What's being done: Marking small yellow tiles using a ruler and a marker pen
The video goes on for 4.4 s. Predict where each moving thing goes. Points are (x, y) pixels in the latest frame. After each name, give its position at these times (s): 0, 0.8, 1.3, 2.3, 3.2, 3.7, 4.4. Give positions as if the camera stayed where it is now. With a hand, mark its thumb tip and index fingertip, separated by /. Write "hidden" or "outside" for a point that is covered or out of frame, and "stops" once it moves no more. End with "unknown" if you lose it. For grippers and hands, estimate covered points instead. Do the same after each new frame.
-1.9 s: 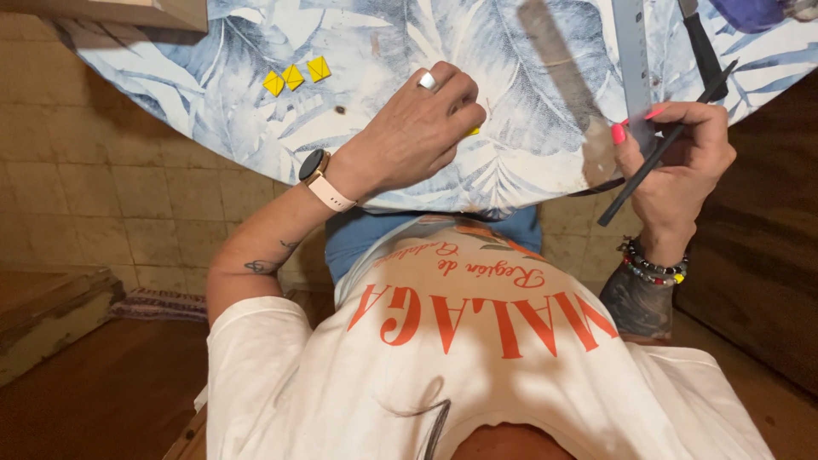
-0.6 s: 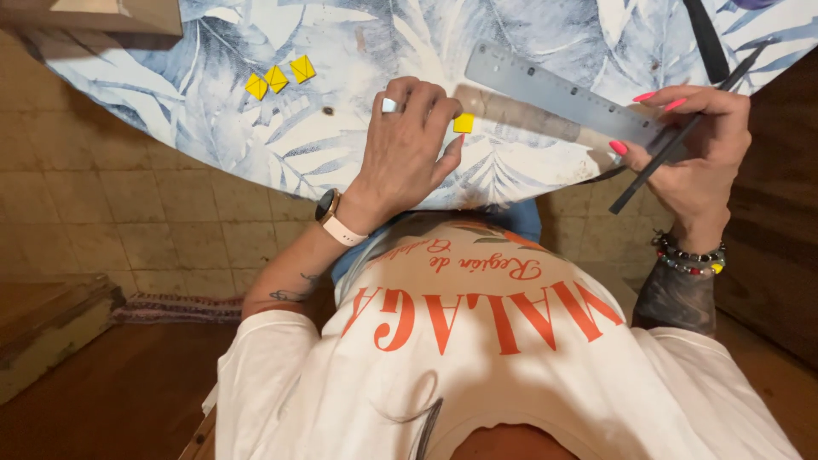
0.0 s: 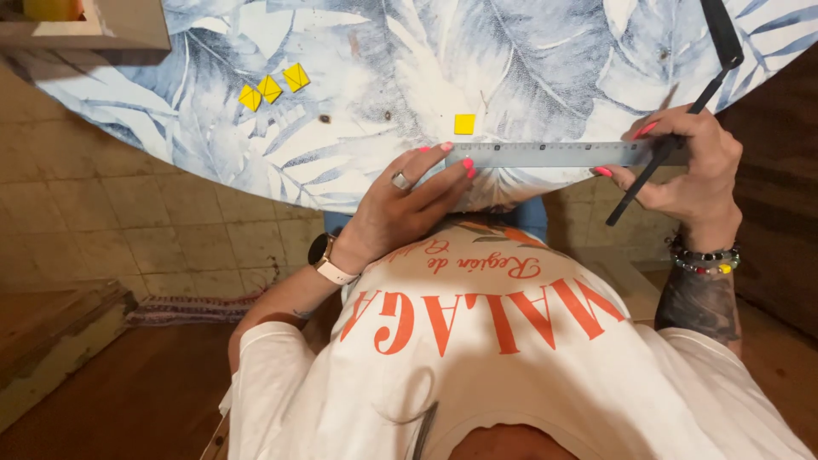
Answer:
translucent ruler: (573, 155) (575, 151) (575, 152) (579, 143) (579, 142) (590, 137) (590, 134)
black marker pen: (668, 146) (663, 145) (662, 144) (665, 141) (660, 140) (621, 150) (565, 124)
left hand: (458, 185)/(465, 182) (461, 189)/(468, 179) (460, 192)/(468, 178) (473, 192)/(475, 164) (471, 190)/(473, 158) stops
right hand: (602, 167)/(652, 128) (607, 161)/(644, 131) (608, 161)/(641, 131) (607, 152)/(646, 123) (607, 148)/(644, 122) (581, 104)/(561, 103) (501, 109)/(503, 117)

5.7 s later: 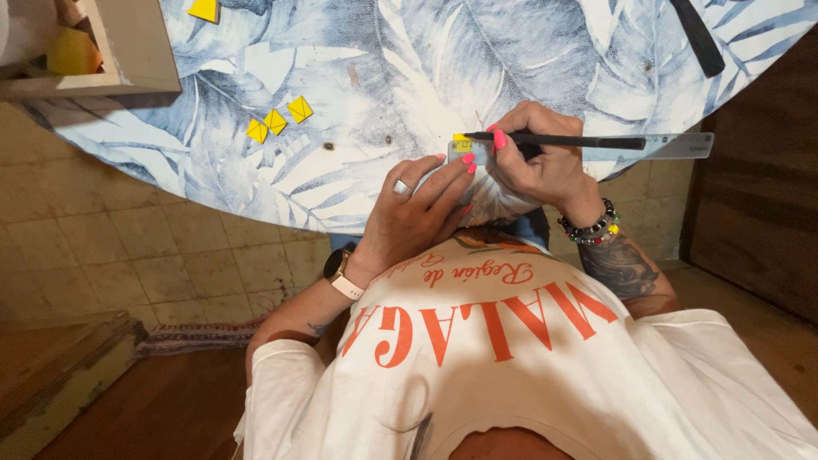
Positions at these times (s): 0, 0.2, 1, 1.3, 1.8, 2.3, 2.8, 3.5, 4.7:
translucent ruler: (588, 149) (577, 151) (676, 76) (614, 85) (518, 169) (513, 167) (514, 167) (515, 166) (517, 161)
black marker pen: (557, 139) (590, 166) (741, 173) (724, 169) (607, 190) (603, 198) (604, 199) (601, 203) (582, 173)
left hand: (471, 198)/(476, 173) (471, 200)/(475, 175) (465, 173)/(456, 134) (482, 156)/(460, 145) (462, 181)/(475, 159) (462, 194)/(468, 166) (461, 192)/(469, 163) (463, 192)/(472, 164) (468, 192)/(488, 164)
right hand: (497, 131)/(500, 136) (545, 124)/(528, 122) (708, 171)/(742, 158) (681, 163)/(709, 159) (561, 198)/(594, 187) (564, 198)/(594, 193) (568, 198)/(596, 198) (563, 196)/(590, 201) (536, 153)/(532, 138)

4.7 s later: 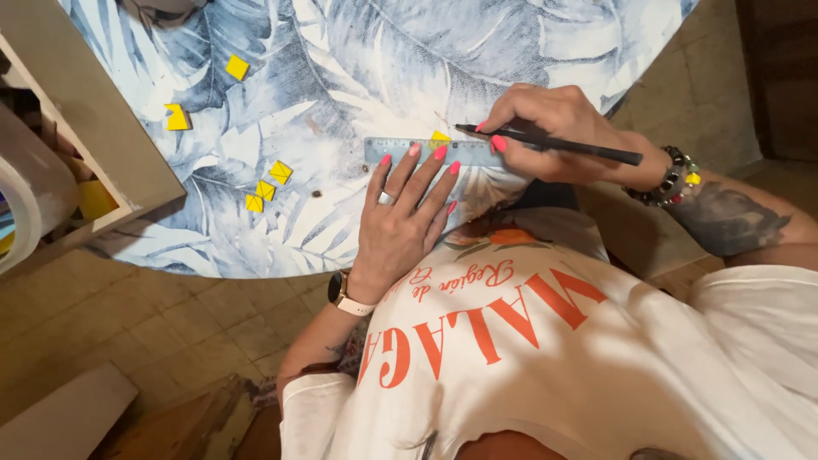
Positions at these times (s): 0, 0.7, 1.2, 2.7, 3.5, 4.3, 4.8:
translucent ruler: (484, 153) (480, 153) (478, 152) (468, 154) (468, 154) (497, 155) (601, 45)
black marker pen: (551, 143) (545, 146) (540, 145) (524, 143) (528, 137) (634, 163) (713, 136)
left hand: (450, 198)/(457, 167) (449, 196)/(455, 166) (450, 196)/(459, 163) (452, 198)/(453, 169) (452, 198)/(453, 168) (442, 199)/(431, 166) (460, 154)/(421, 163)
right hand: (498, 140)/(489, 128) (493, 145)/(486, 138) (488, 143)/(483, 143) (474, 148)/(467, 142) (484, 144)/(473, 140) (582, 168)/(605, 153) (644, 118)/(694, 101)

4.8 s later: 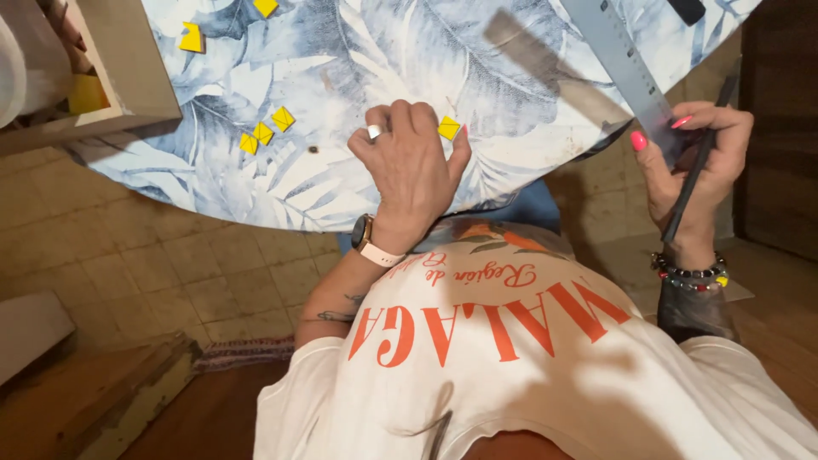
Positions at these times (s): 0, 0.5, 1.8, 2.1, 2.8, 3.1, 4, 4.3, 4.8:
translucent ruler: (616, 54) (590, 59) (497, 135) (498, 135) (490, 129) (470, 134) (457, 137) (452, 140) (450, 142)
black marker pen: (699, 161) (689, 150) (619, 122) (619, 120) (593, 145) (549, 120) (533, 127) stops
small yellow tile: (449, 128) (453, 146) (449, 140) stops
left hand: (462, 129)/(422, 129) (436, 154)/(446, 138) (414, 166)/(421, 157) (418, 165)/(423, 157) (423, 166)/(423, 157) (418, 169)/(422, 158) (407, 169)/(416, 160) stops
right hand: (641, 132)/(689, 125) (629, 121)/(674, 111) (560, 135)/(589, 114) (561, 132)/(587, 112) (540, 117)/(544, 98) (481, 125)/(481, 122) (468, 131)/(475, 131) stops

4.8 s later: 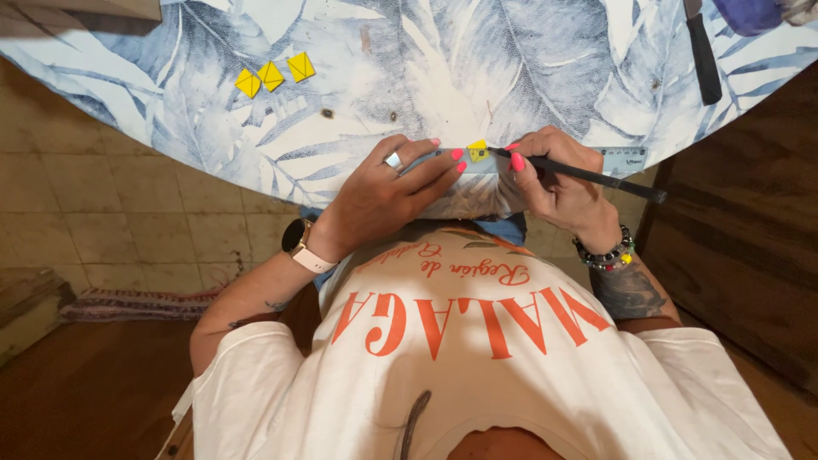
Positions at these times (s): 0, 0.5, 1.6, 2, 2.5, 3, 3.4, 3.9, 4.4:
translucent ruler: (505, 162) (505, 163) (502, 158) (507, 159) (507, 161) (501, 162) (493, 162) (493, 163) (515, 192)
black marker pen: (576, 172) (577, 173) (575, 156) (576, 157) (581, 164) (576, 165) (557, 163) (558, 165) (591, 191)
left hand: (446, 179)/(455, 171) (446, 179)/(456, 170) (444, 180)/(452, 171) (447, 180)/(453, 171) (450, 182)/(456, 172) (451, 184)/(456, 170) (445, 182)/(454, 171) (447, 184)/(453, 173) (453, 225)/(458, 213)
right hand: (512, 153)/(515, 155) (510, 152)/(513, 154) (510, 145)/(509, 145) (519, 144)/(520, 146) (514, 148)/(516, 152) (507, 148)/(508, 151) (493, 151)/(494, 152) (492, 154)/(494, 153) (542, 202)/(569, 182)

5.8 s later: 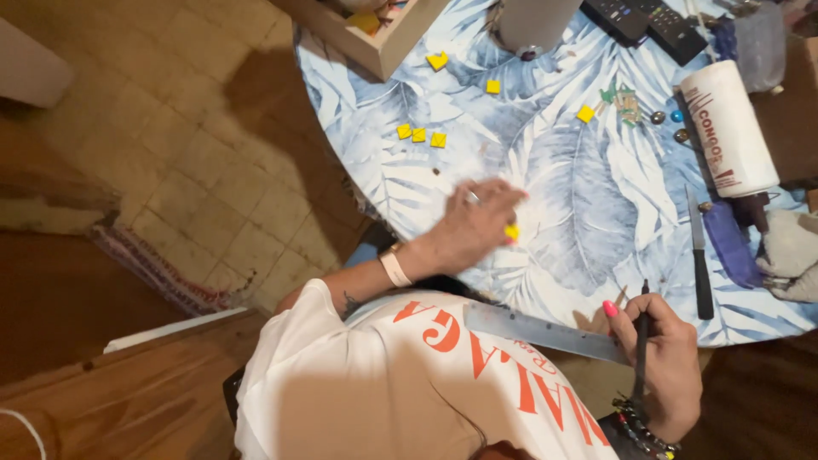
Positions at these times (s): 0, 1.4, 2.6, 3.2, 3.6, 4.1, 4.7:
translucent ruler: (562, 337) (566, 313) (581, 294) (592, 288) (583, 296) stops
black marker pen: (640, 348) (655, 361) (656, 354) (660, 342) (645, 337) stops
small yellow tile: (511, 231) (385, 121) stops
small yellow tile: (493, 87) hidden (510, 242) (522, 240) stops
left hand: (511, 242)/(517, 226) (492, 100)/(497, 98) (511, 253)/(511, 228) (492, 256)/(499, 253) (507, 271)/(521, 268) (508, 282)/(519, 266) (508, 284)/(522, 268)
right hand: (606, 308)/(621, 330) (620, 327)/(634, 337) (627, 317)/(639, 323) (610, 332)/(652, 328) (604, 331)/(635, 322) (603, 319)/(631, 327) (604, 323)/(631, 330)

